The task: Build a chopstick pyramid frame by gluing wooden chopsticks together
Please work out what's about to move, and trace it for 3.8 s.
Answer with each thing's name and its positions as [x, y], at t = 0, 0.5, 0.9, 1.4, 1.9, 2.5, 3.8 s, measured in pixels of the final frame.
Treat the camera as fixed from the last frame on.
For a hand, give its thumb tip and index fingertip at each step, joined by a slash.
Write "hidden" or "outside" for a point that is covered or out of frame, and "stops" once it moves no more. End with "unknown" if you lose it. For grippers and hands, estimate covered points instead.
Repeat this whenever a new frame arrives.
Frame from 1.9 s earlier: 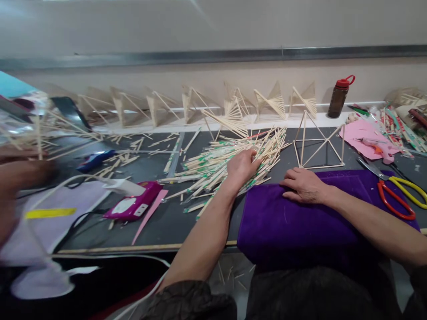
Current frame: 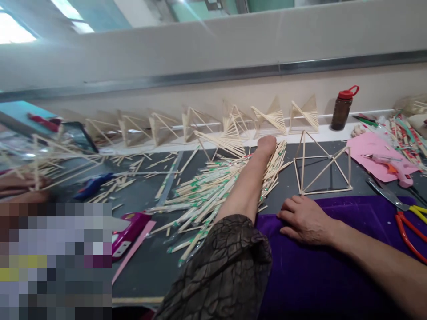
large bundle of bare and wrapped chopsticks: [272, 164] [272, 164] [272, 164] [272, 155] [252, 135] [184, 100] [238, 176]
left hand: [273, 145]/[275, 145] [278, 129]/[277, 130] [281, 160]/[274, 149] [278, 154]/[277, 148] [258, 121]/[251, 112] [173, 74]/[161, 69] [248, 156]/[244, 152]
right hand: [278, 232]/[280, 221] [277, 234]/[279, 220] [276, 233]/[278, 218] [276, 233]/[279, 218] [277, 231]/[280, 216] [281, 226]/[281, 214] [286, 200]/[288, 196]

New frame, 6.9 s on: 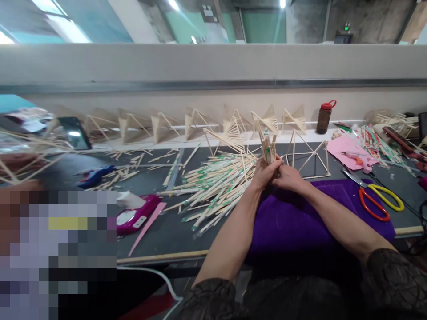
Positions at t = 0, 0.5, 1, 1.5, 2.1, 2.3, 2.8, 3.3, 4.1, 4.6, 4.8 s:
large bundle of bare and wrapped chopsticks: [269, 155] [271, 156] [270, 157] [266, 155] [230, 126] [226, 143] [218, 167] [228, 172] stops
few bare wooden chopsticks: hidden [279, 142] [288, 143] [338, 132] [308, 160] [307, 167] [304, 170] stops
left hand: [281, 161]/[281, 163] [278, 158]/[277, 158] [271, 160]/[272, 155] [272, 156]/[270, 154] [240, 129]/[238, 128] [235, 146]/[232, 144] [227, 170]/[221, 165] [232, 170]/[236, 164] [231, 212]/[237, 199] [216, 193]/[223, 188] [214, 199]/[224, 192]
right hand: [270, 181]/[272, 173] [280, 136]/[278, 127] [293, 125]/[293, 133] [359, 110]/[352, 123] [316, 143]/[317, 151] [309, 151]/[310, 157] [303, 158]/[305, 163] stops

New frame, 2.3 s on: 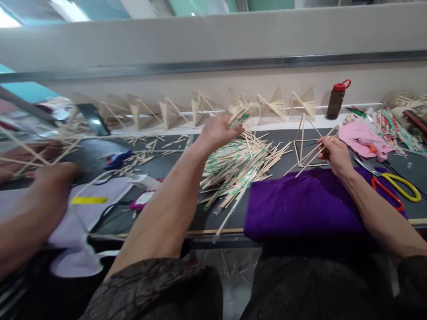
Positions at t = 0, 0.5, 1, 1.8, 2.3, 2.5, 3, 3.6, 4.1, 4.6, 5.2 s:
large bundle of bare and wrapped chopsticks: [231, 124] [224, 152] [235, 157] [235, 157] [235, 157] [235, 157] hidden hidden hidden hidden hidden
small bundle of bare chopsticks: hidden hidden hidden [275, 158] [275, 158] [275, 158] [275, 158] [274, 152] [272, 148] [265, 110] [274, 145]
left hand: [241, 130]/[237, 128] [234, 156]/[228, 150] [239, 156]/[243, 149] [239, 196]/[244, 184] [224, 177]/[231, 172] [223, 183]/[232, 176] [268, 160]/[270, 153] [278, 156]/[276, 150] [278, 145]/[277, 144] [268, 103]/[267, 104] [281, 130]/[273, 117]
right hand: [319, 136]/[319, 142] [311, 144]/[313, 149] [310, 144]/[313, 150] [310, 145]/[312, 150] [310, 143]/[312, 150] [309, 144]/[311, 150] [308, 144]/[310, 150] stops

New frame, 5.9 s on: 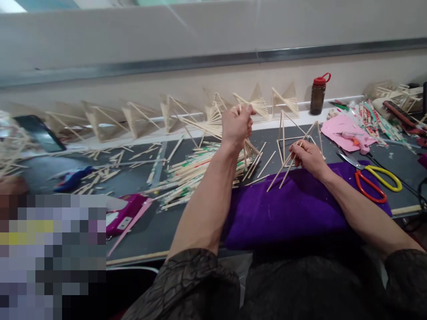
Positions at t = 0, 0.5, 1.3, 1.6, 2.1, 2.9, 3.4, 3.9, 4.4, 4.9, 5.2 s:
small bundle of bare chopsticks: [244, 135] [255, 134] [262, 138] [256, 139] [262, 140] [253, 135] [215, 150] [226, 154] hidden hidden hidden
left hand: [255, 102]/[254, 116] [264, 114]/[262, 118] [276, 124]/[270, 126] [268, 130]/[265, 128] [271, 130]/[272, 137] [266, 124]/[268, 128] [220, 152]/[213, 154] [225, 159]/[224, 160] [230, 132]/[232, 134] [251, 139]/[248, 137] [256, 136]/[250, 135]

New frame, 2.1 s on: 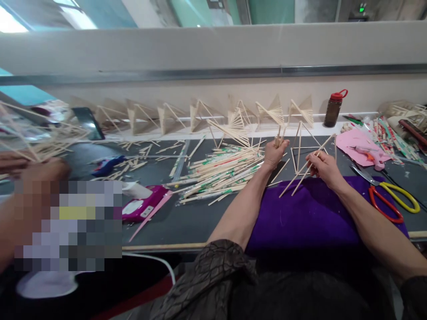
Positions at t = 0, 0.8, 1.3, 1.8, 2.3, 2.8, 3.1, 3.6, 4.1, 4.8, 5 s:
small bundle of bare chopsticks: [278, 147] [271, 141] [234, 152] [242, 157] hidden hidden hidden hidden hidden hidden hidden
left hand: [288, 138]/[287, 145] [284, 132]/[286, 136] [237, 154]/[230, 155] [241, 161]/[240, 163] [249, 137]/[250, 139] [265, 145]/[262, 143] [271, 142]/[265, 141] [255, 120]/[254, 123] unknown

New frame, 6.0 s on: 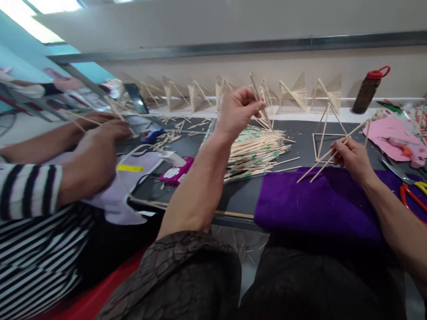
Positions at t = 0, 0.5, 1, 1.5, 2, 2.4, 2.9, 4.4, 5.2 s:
few bare wooden chopsticks: [331, 155] [331, 154] [335, 150] [336, 150] [331, 144] [320, 137] [309, 132] [316, 133] [310, 137]
couple of bare wooden chopsticks: [260, 102] [233, 111] [320, 145] [325, 153] [314, 145] [310, 148] [294, 142] hidden hidden
left hand: [265, 105]/[262, 104] [235, 108]/[231, 113] [316, 143]/[316, 142] [322, 157]/[321, 157] [315, 151]/[314, 151] [312, 146]/[311, 146] [300, 136]/[300, 136] [255, 131]/[257, 130] [313, 147]/[313, 156]
right hand: [331, 140]/[332, 148] [332, 141]/[333, 148] [334, 137]/[333, 146] [326, 145]/[324, 146] [322, 138]/[322, 142] [314, 125]/[315, 131] [303, 131]/[305, 140] [307, 136]/[309, 143] unknown

